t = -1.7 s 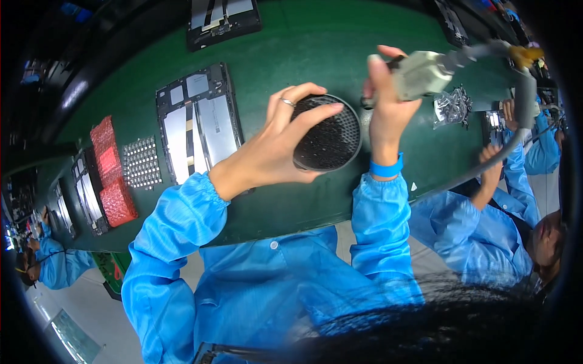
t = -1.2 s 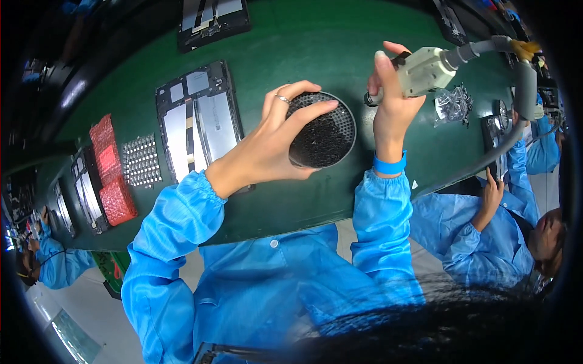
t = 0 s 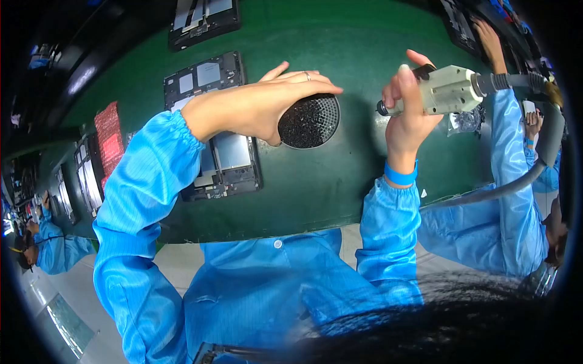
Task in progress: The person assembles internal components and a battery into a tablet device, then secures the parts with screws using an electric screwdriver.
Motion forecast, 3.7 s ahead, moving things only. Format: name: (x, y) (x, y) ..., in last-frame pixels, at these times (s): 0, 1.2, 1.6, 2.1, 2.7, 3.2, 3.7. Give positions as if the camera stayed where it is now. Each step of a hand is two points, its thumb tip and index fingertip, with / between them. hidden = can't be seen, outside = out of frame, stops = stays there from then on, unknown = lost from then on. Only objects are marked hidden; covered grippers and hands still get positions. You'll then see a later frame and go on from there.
electric screwdriver: (442, 91) (409, 123) (403, 125) (417, 136) (359, 140) (315, 130) (286, 146)
round black screw tray: (308, 118) (319, 110) stops
sheet of small circuit boards: (150, 150) (150, 150) (150, 150) (150, 150) (159, 153) (153, 165) (139, 160)
left hand: (276, 142)/(335, 92) (113, 192)/(101, 172) (115, 202)/(106, 188) (151, 177)/(138, 160) (173, 158)/(157, 118) (167, 139)/(162, 134) (190, 168)/(191, 162)
right hand: (400, 65)/(409, 53) (378, 117)/(378, 86) (373, 121)/(373, 92) (387, 129)/(380, 103) (353, 126)/(308, 78) (302, 125)/(267, 82) (294, 139)/(247, 95)

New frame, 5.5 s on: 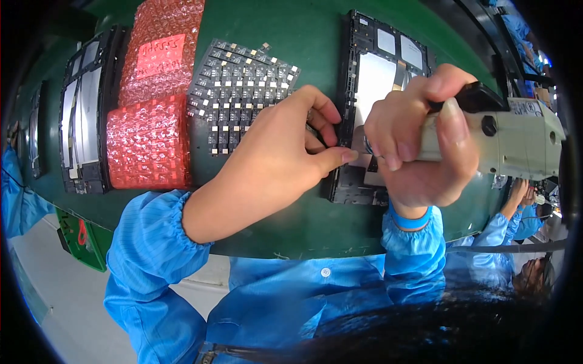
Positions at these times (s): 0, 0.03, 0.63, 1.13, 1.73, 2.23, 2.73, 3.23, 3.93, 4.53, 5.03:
electric screwdriver: (496, 141) (498, 138) (517, 157) hidden hidden (524, 187) (525, 189) (531, 201) (523, 182) (522, 180) (531, 183)
open tablet chassis: (383, 100) (383, 100) (383, 100) (383, 100) (383, 100) (383, 100) (383, 100) (383, 100) (401, 115) (399, 117) (408, 120)
open tablet chassis: outside outside outside outside (63, 128) (74, 99) stops
sheet of small circuit boards: (240, 95) (240, 95) (240, 95) (240, 95) (240, 95) (240, 95) (252, 113) (238, 85) stops
left hand: (346, 156)/(329, 123) (348, 154)/(329, 122) (310, 63)/outside outside (52, 198)/(55, 172) (53, 168)/(43, 157) (277, 101)/(263, 60) (330, 139)/(331, 97) (350, 136)/(344, 80) (345, 135)/(341, 79) (363, 130)/(355, 81)
right hand: (454, 111)/(420, 76) (449, 107)/(417, 79) (490, 135)/(479, 84) (522, 175)/(522, 145) (525, 153)/(522, 122) (522, 174)/(521, 146) (520, 180)/(517, 146) (522, 185)/(527, 161) (508, 169)/(511, 144) (506, 164)/(505, 142) (521, 168)/(519, 138)

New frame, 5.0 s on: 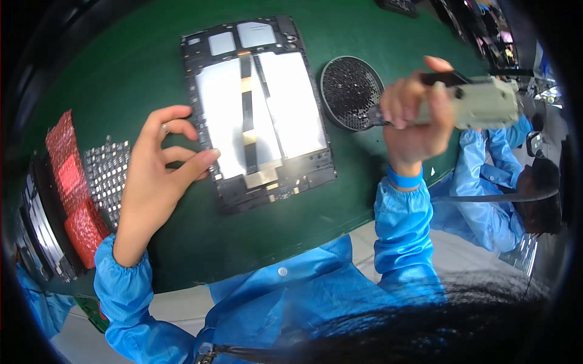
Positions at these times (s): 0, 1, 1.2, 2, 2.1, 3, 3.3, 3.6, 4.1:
electric screwdriver: (472, 104) (264, 146) (257, 147) (359, 102) (487, 118) (483, 109) (482, 110) (465, 98) (466, 99)
open tablet chassis: (258, 114) (252, 104) (252, 104) (252, 104) (254, 109) outside outside stops
open tablet chassis: (398, 5) (398, 5) (398, 5) (398, 5) (398, 5) (398, 5) outside outside (309, 3)
left hand: (210, 154)/(190, 112) (218, 147)/(199, 107) (216, 148)/(198, 107) (231, 191)/(202, 126) (248, 216)/(227, 154) outside outside outside outside
right hand: (444, 89)/(424, 50) (248, 137)/(195, 75) (239, 141)/(194, 84) (226, 138)/(224, 96) (413, 110)/(374, 38) (461, 91)/(457, 74) (459, 98)/(448, 74) (438, 86)/(424, 65) (433, 84)/(428, 69)

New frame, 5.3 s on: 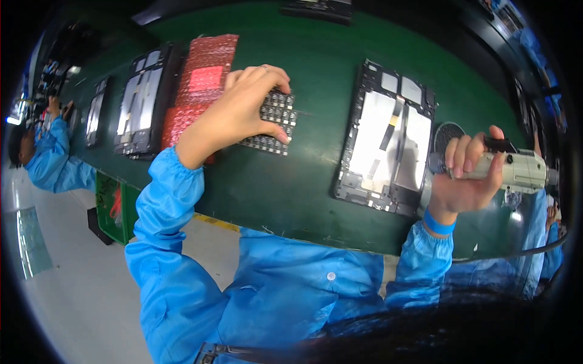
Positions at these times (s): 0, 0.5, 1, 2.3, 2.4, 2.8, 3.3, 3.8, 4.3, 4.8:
electric screwdriver: (512, 169) (506, 168) (501, 168) (432, 126) (432, 125) (430, 123) (527, 201) (518, 186) (516, 184) (525, 191)
sheet of small circuit boards: (273, 123) (277, 127) (261, 109) stops
small circuit board strip: hidden (313, 123) (349, 160) (351, 156) (353, 158) hidden hidden hidden hidden hidden
left hand: (283, 137)/(287, 93) (309, 120)/(306, 111) (344, 162)/(348, 151) (349, 164)/(342, 145) (339, 166)/(344, 144) (340, 160)/(342, 137) (338, 164)/(334, 128) (331, 165)/(331, 127) (331, 164)/(333, 127) (340, 155)/(334, 128)
right hand: (503, 158)/(491, 117) (500, 159)/(487, 114) (500, 159)/(483, 107) (386, 108)/(378, 97) (380, 107)/(374, 101) (354, 122)/(361, 105) (515, 181)/(518, 161) (499, 165)/(501, 149) (498, 163)/(499, 152) (516, 172)/(516, 148)

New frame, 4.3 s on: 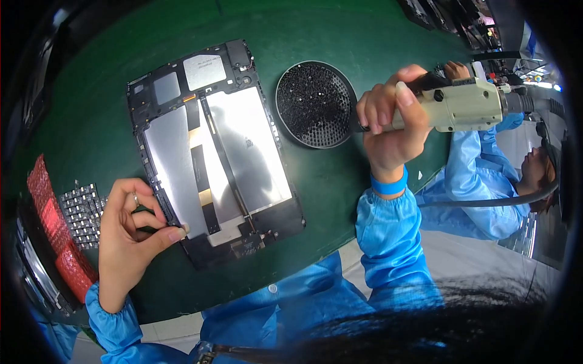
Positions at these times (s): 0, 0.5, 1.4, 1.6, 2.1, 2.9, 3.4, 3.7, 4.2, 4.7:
electric screwdriver: (454, 106) (483, 126) (167, 312) (156, 314) (180, 334) (525, 155) (460, 77) (485, 106) (497, 121) (478, 123)
open tablet chassis: (41, 264) (41, 264) (41, 264) (41, 264) (41, 264) (41, 264) (41, 264) (41, 264) (35, 260) (90, 230)
open tablet chassis: (214, 155) (203, 172) (170, 181) (170, 181) (170, 181) (192, 161) (121, 10) (118, 22) stops
left hand: (178, 231)/(151, 191) (174, 222)/(152, 192) (181, 214)/(162, 193) (181, 213)/(162, 192) (181, 209)/(167, 186) (188, 233)/(152, 179) (117, 36)/(96, 23) unknown
right hand: (406, 87)/(399, 66) (453, 99)/(435, 55) (156, 261)/(119, 209) (151, 267)/(114, 218) (138, 278)/(142, 249) (516, 130)/(510, 89) (421, 59)/(397, 31) (465, 88)/(449, 62) (469, 106)/(455, 74) (433, 109)/(421, 75)

